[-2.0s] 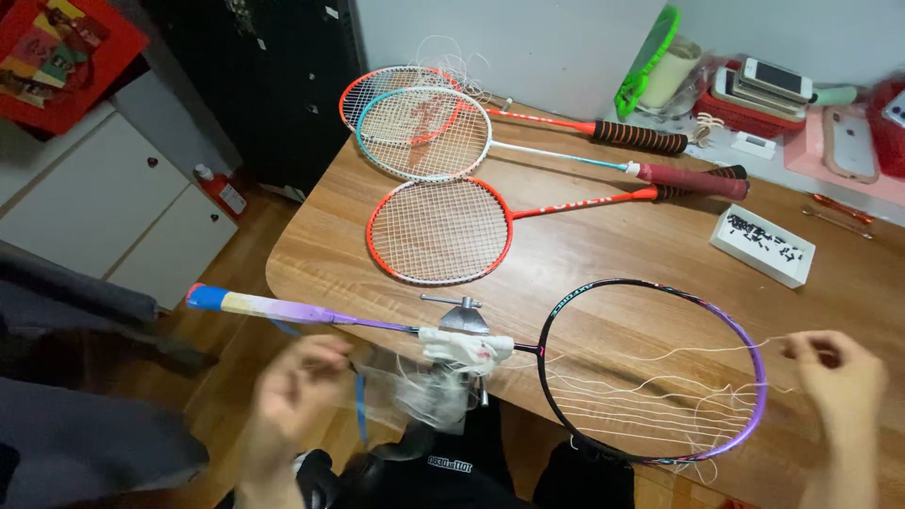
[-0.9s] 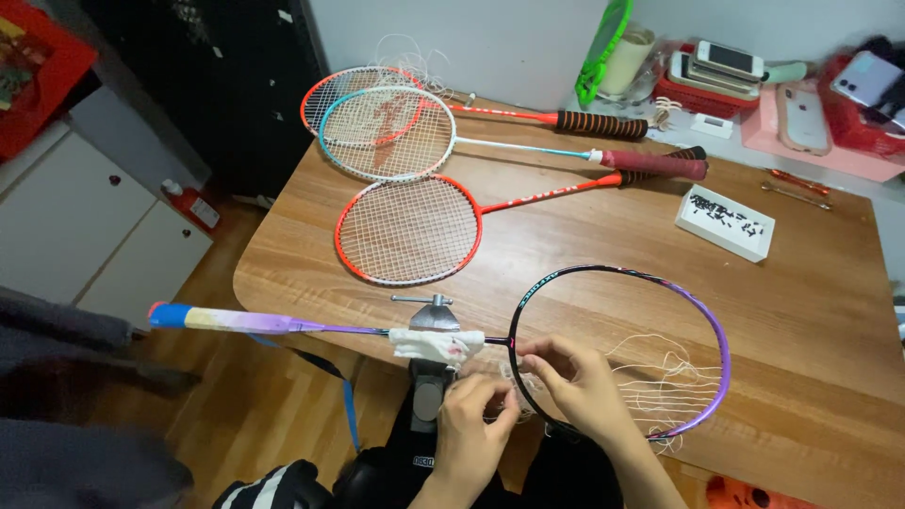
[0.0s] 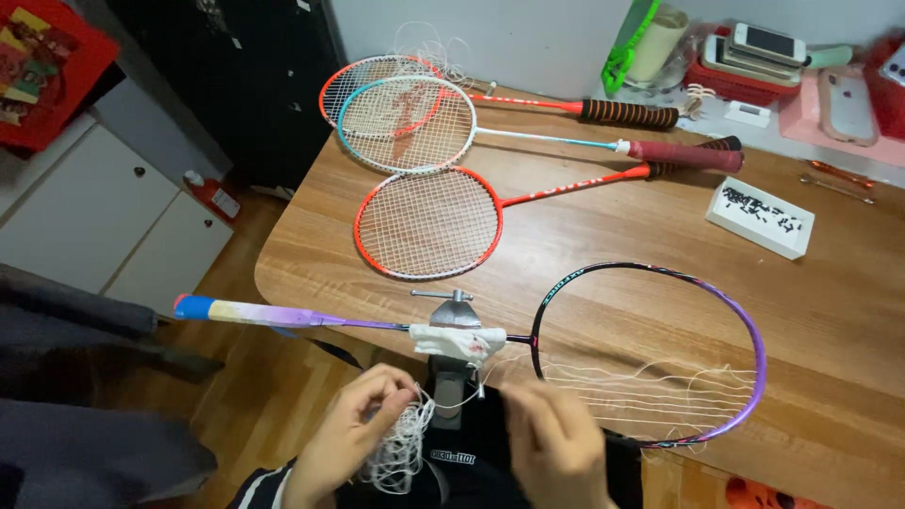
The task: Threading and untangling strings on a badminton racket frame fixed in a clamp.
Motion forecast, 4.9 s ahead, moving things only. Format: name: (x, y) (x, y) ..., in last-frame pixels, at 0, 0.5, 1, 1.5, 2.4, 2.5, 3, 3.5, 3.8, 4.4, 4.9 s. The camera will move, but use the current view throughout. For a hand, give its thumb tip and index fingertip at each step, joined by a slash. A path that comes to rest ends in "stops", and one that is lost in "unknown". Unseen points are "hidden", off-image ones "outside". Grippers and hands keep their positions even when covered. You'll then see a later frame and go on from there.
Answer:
tangled white racket string: (399, 445) (434, 452) (465, 432) (468, 429) (471, 425) (472, 423) (471, 424) (480, 427) (483, 433) stops
left hand: (409, 398)/(394, 422) (450, 416)/(422, 397) (462, 405)/(461, 364) (463, 403)/(458, 361) (468, 402)/(462, 373) (470, 403)/(466, 374) (473, 400)/(470, 374) (476, 399)/(475, 395) (480, 416)/(478, 409) (474, 423)/(480, 417) (474, 425)/(478, 418)
right hand: (519, 391)/(514, 375) (466, 415)/(463, 404) (483, 401)/(481, 396) (486, 398)/(484, 394) (484, 400)/(487, 386) (480, 400)/(483, 388) (482, 404)/(482, 387) (486, 402)/(485, 394) (489, 419)/(494, 413) (494, 426)/(494, 423) (492, 425)/(492, 421)

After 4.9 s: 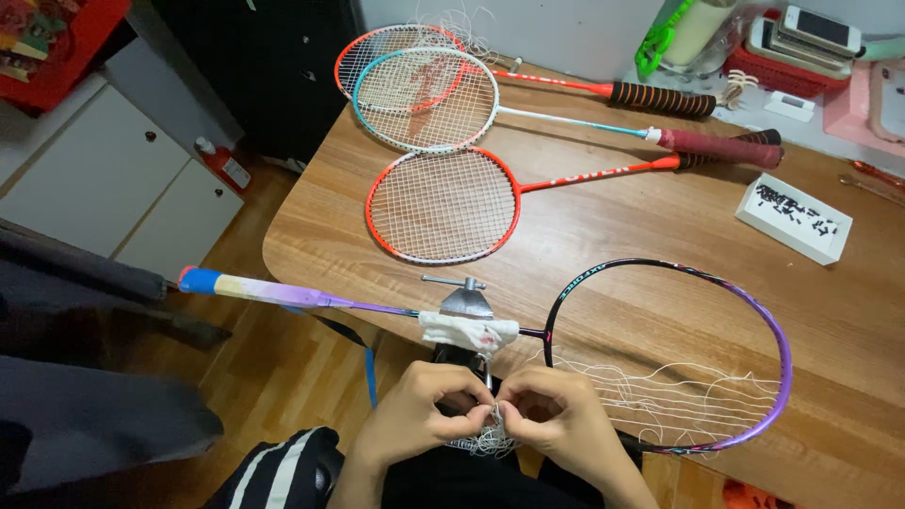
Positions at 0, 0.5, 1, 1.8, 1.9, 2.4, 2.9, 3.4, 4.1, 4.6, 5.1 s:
tangled white racket string: (491, 430) (502, 421) (516, 407) (499, 417) (493, 424) (490, 424) (438, 422) (467, 384) (474, 397) (548, 335) (567, 261)
left hand: (482, 416)/(487, 408) (483, 400)/(484, 393) (488, 410)/(490, 403) (476, 380)/(476, 379) (467, 369)/(465, 368) (450, 352)/(448, 347) (370, 360)/(375, 322) (442, 374)/(458, 349) (444, 349)/(449, 341) (510, 397)/(523, 331) (572, 271)/(575, 267)
right hand: (501, 415)/(501, 412) (504, 433)/(498, 411) (502, 413)/(500, 398) (509, 412)/(510, 400) (509, 415)/(510, 400) (507, 413)/(512, 400) (512, 399)/(514, 413) (457, 429)/(482, 382) (529, 418)/(541, 410) (586, 380)/(580, 347) (580, 280)/(591, 242)

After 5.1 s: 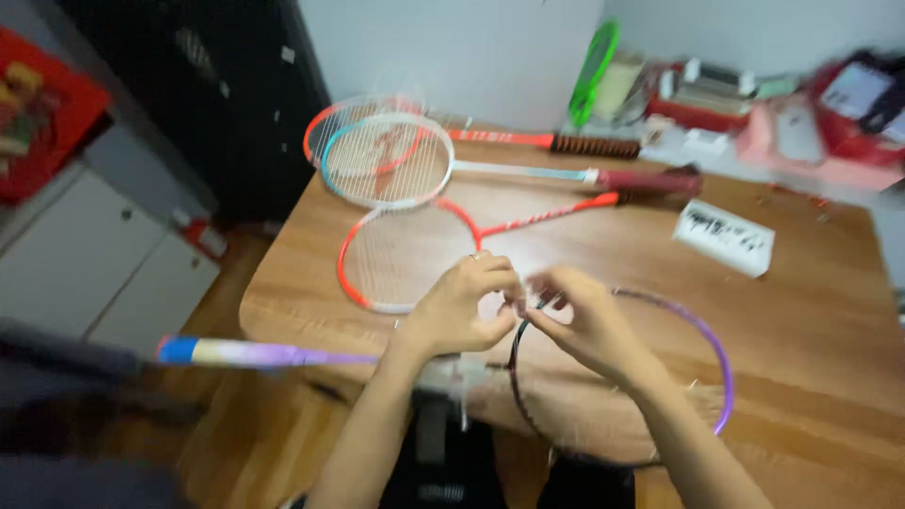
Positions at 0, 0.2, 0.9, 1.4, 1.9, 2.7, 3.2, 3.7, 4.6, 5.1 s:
tangled white racket string: (509, 301) (558, 261) (643, 328) (578, 437) (684, 476) (778, 458) (870, 424) (592, 440) (452, 469) (304, 471)
left hand: (512, 310)/(514, 305) (534, 261)/(537, 221) (466, 246)/(463, 227) (447, 237)/(444, 219) (454, 237)/(471, 212) outside/(32, 283) unknown
right hand: (525, 318)/(530, 283) (579, 268)/(579, 267) (649, 336)/(674, 325) (818, 506)/(853, 503) outside (864, 483)/(870, 453) outside (653, 423)/(650, 403) (612, 450)/(594, 438) outside/(292, 417)

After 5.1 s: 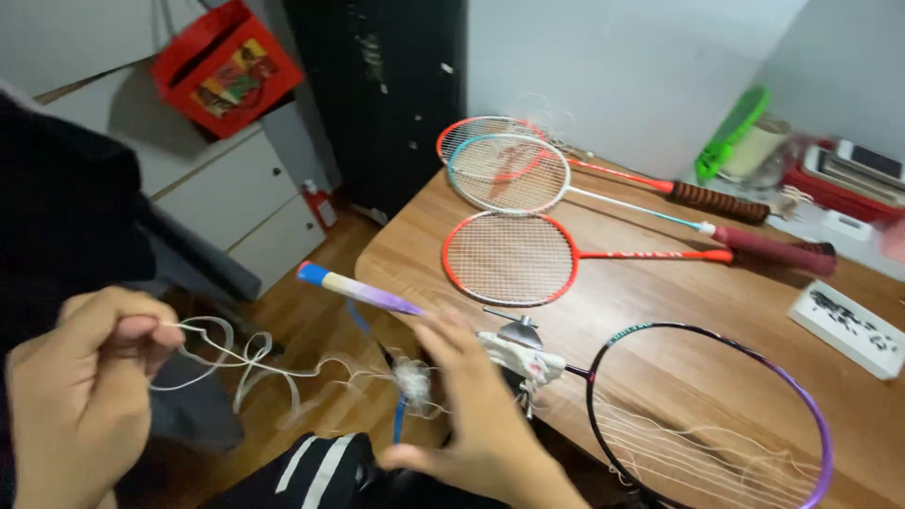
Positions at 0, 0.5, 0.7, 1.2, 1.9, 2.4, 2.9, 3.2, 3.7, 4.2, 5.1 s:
tangled white racket string: (410, 382) (458, 467) (529, 452) (575, 452) (564, 435) (527, 431) (487, 383) (490, 412) (500, 398) (488, 365) (484, 344)
left hand: (110, 339)/(152, 332) (17, 197)/(4, 219) (246, 279)/(242, 270) (568, 498)/(582, 420) (492, 418)/(523, 400) (519, 412)/(514, 400) (437, 322)/(457, 323) (486, 383)/(506, 384) (519, 399)/(523, 377) (438, 345)/(456, 329) (380, 264)/(377, 270)
right hand: (385, 456)/(417, 330) (444, 457)/(461, 455) (488, 466)/(504, 438) (560, 439)/(570, 429) (563, 431)/(550, 407) (549, 444)/(548, 448) (600, 455)/(602, 468) (532, 424)/(541, 383) (525, 417)/(535, 416) (559, 429)/(554, 427) (655, 450)/(658, 433)

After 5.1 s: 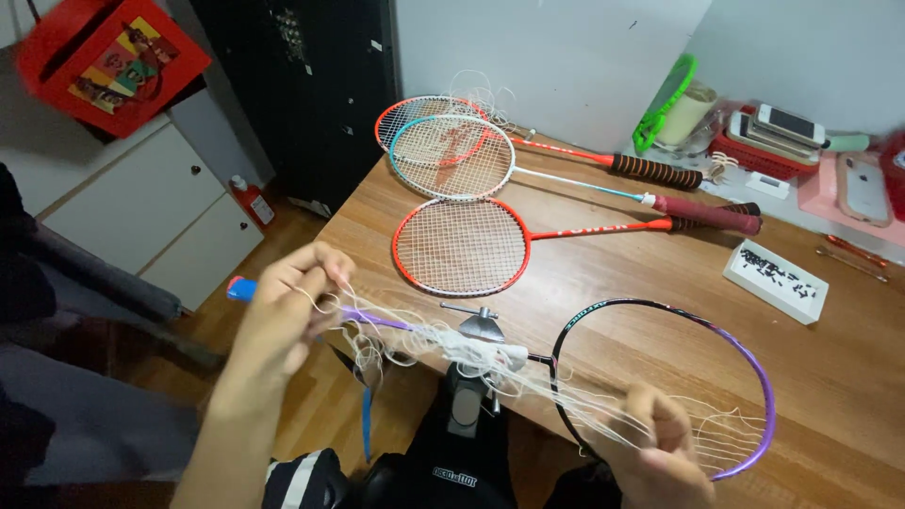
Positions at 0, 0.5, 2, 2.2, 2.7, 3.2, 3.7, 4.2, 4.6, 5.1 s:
tangled white racket string: (460, 353) (516, 393) (479, 418) (485, 400) (446, 369) (308, 345) (421, 410) (437, 371) stops
left hand: (343, 271)/(340, 279) (503, 436)/(504, 371) (470, 467)/(495, 375) (473, 425)/(480, 403) (404, 324)/(413, 322) (307, 296)/(320, 295) (341, 333)/(352, 302) (586, 366)/(598, 340) (538, 406)/(550, 362) (532, 386)/(543, 375)
right hand: (637, 454)/(638, 435) (490, 386)/(504, 367) (507, 413)/(501, 408) (522, 431)/(516, 361) (516, 481)/(522, 486) (522, 401)/(537, 357) (564, 383)/(563, 380) (683, 363)/(689, 360) (583, 386)/(579, 380) (688, 379)/(694, 379)

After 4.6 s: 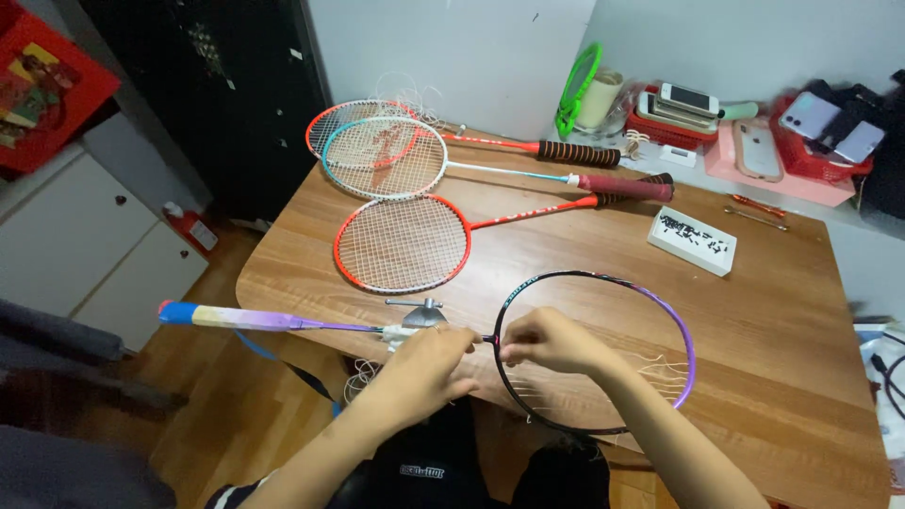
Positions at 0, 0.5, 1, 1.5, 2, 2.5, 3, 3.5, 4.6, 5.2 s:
tangled white racket string: (365, 379) (375, 376) (461, 367) (455, 371) (458, 368) (429, 369) (436, 369) (330, 337) (439, 413) (417, 382)
left hand: (469, 386)/(475, 343) (462, 368)/(471, 356) (467, 370)/(471, 358) (468, 373)/(466, 360) (468, 372)/(475, 344) (411, 331)/(428, 329) (411, 309)/(407, 268) (294, 304)/(308, 278) (453, 373)/(460, 363) (237, 329)/(243, 316)
right hand: (510, 361)/(507, 356) (613, 341)/(618, 341) (523, 357)/(530, 357) (556, 350)/(553, 346) (508, 360)/(493, 343) (486, 362)/(481, 364) (478, 357)/(482, 362) (485, 346)/(490, 356) (489, 337)/(485, 343) (491, 342)/(485, 347)

